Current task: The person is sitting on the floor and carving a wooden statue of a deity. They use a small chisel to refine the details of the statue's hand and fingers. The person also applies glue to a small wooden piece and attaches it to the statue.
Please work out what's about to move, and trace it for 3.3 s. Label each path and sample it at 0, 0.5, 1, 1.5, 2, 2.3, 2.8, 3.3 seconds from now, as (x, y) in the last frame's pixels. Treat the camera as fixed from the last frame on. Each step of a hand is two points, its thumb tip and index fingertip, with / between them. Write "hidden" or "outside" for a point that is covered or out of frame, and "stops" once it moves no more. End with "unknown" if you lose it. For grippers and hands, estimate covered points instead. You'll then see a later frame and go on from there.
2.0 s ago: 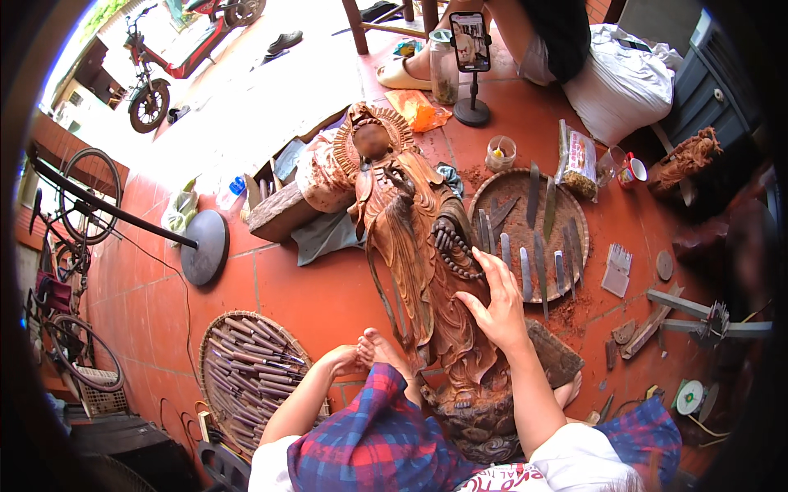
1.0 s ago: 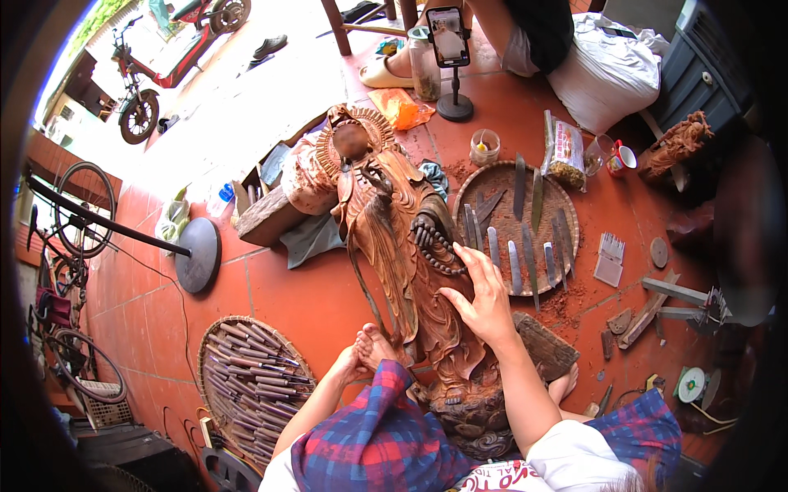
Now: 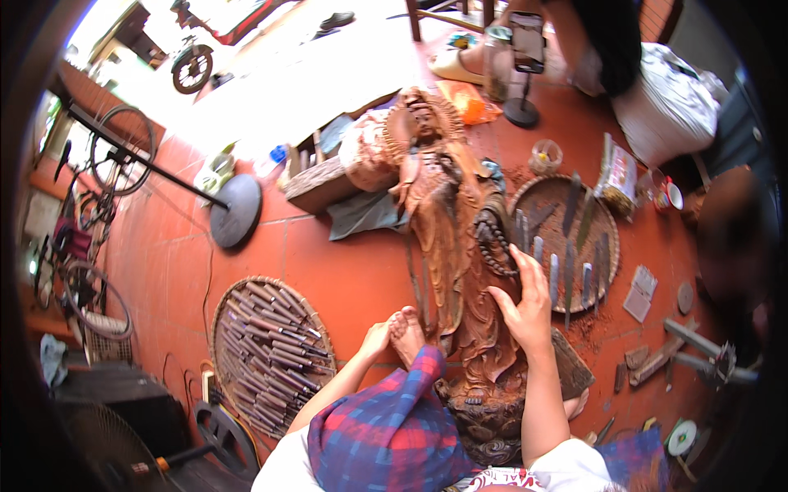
left hand: (391, 319)/(397, 321) (392, 315)/(392, 339) (398, 316)/(402, 337) (387, 325)/(384, 340) (399, 318)/(403, 335) (398, 320)/(405, 337) (388, 319)/(396, 334) unknown

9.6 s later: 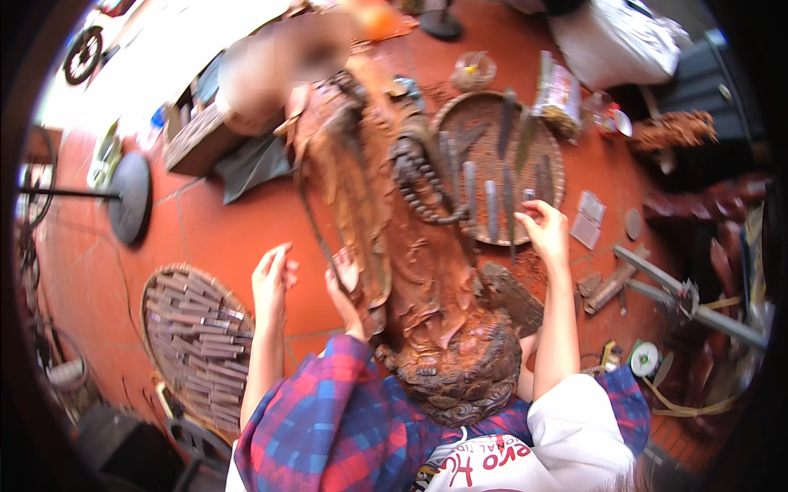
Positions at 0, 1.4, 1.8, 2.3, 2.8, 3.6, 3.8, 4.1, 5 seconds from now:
white glue bottle with yellow nozzle: (472, 75) (472, 75) (472, 75) (472, 75) (470, 74) (489, 158) (490, 158) (519, 172) (440, 233)
left hand: (279, 254)/(287, 248) (323, 268)/(332, 254) (330, 279)/(336, 260) (330, 285)/(336, 276) (327, 282)/(334, 276) (330, 282)/(338, 274) stops
right hand: (515, 213)/(523, 203) (481, 222)/(484, 215) (491, 217)/(494, 209) (508, 184)/(509, 177) (462, 67)/(468, 59) (493, 153)/(496, 148) (491, 159)/(499, 147) (534, 195)/(530, 144) (442, 244)/(412, 229)

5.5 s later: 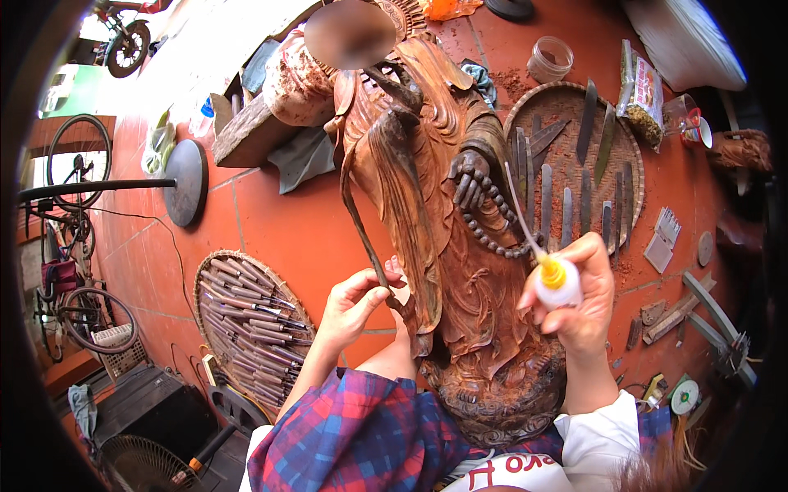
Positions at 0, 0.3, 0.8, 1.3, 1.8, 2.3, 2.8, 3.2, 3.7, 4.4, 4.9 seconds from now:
white glue bottle with yellow nozzle: (558, 282) (603, 267) (596, 280) (619, 266) (593, 278) (583, 288) (575, 296) stops
right hand: (548, 326)/(555, 256) (623, 291)/(610, 242) (613, 300)/(600, 255) (649, 284)/(617, 240) (603, 292)/(598, 254) (577, 307)/(592, 262) (559, 327)/(585, 271) (547, 336)/(586, 270) (538, 335)/(581, 270) (531, 341)/(583, 274) (533, 345)/(581, 271)

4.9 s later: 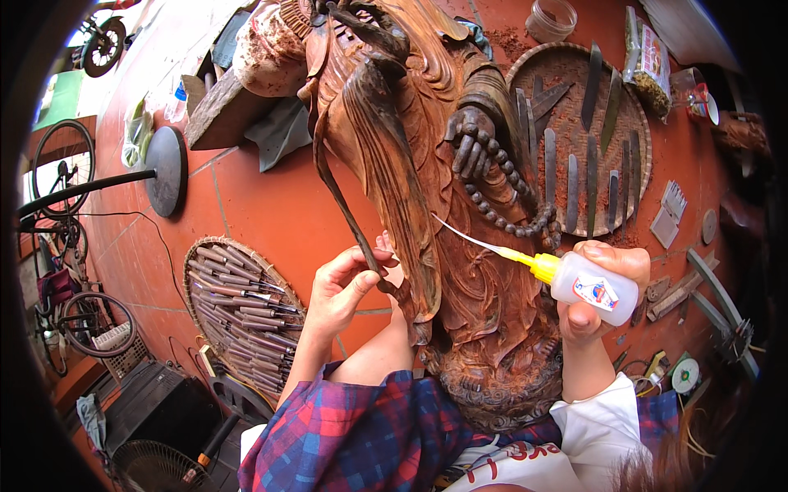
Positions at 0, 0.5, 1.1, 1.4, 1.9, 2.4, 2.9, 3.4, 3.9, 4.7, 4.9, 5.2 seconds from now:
white glue bottle with yellow nozzle: (590, 287) (590, 284) (588, 280) (590, 284) (590, 291) (590, 296) (622, 282) (618, 58) (544, 13) (546, 25) stops
left hand: (376, 274)/(386, 258) (375, 275)/(385, 258) (375, 275)/(385, 258) (375, 274)/(385, 258) (375, 274)/(386, 257) (375, 274)/(386, 257) (374, 274)/(384, 256) (380, 265)/(388, 248) (379, 268)/(388, 251) (381, 255)/(387, 260) (399, 280)/(396, 275) (396, 275)/(392, 274)
right hand: (547, 338)/(598, 252) (560, 353)/(591, 254) (534, 337)/(596, 246) (539, 333)/(599, 246) (545, 333)/(599, 255) (550, 339)/(599, 262) (622, 314)/(623, 241) (602, 51)/(619, 43) (542, 18)/(553, 3) (614, 201)/(602, 213) (590, 221)/(582, 240) (564, 236)/(571, 246)

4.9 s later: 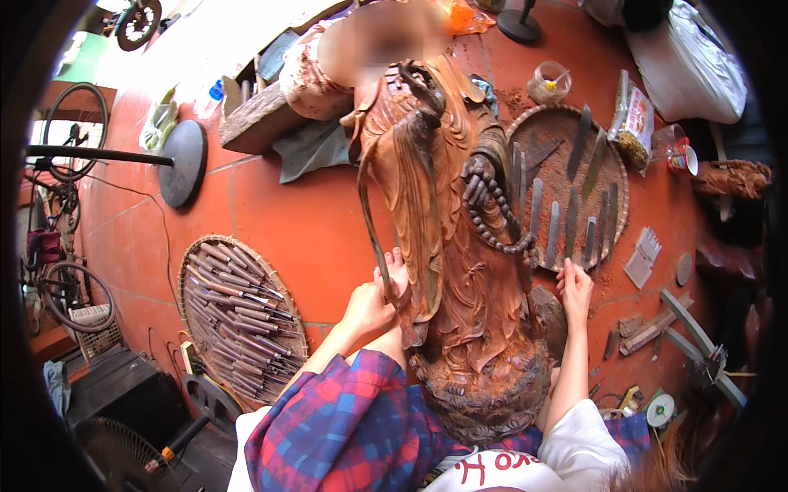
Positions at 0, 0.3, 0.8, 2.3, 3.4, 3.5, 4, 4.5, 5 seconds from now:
flat steel scraper blade with rounded end: (553, 232) (553, 232) (553, 232) (539, 196) (520, 145) (518, 148) (512, 125) (510, 110) (518, 119)
left hand: (393, 300)/(390, 295) (391, 295)/(387, 294) (385, 277)/(378, 293) (480, 374)/(535, 325) (502, 294)/(525, 198) (504, 291)/(526, 196) (523, 285)/(542, 188) (538, 267)/(537, 162) (536, 315)/(582, 232)
right hand: (569, 262)/(561, 279) (545, 273)/(551, 282) (558, 250)/(558, 255) (494, 180)/(492, 166) (471, 150)/(476, 141) (467, 153)/(471, 143) (458, 143)/(461, 144) (454, 139)/(459, 142) (463, 133)/(470, 128)

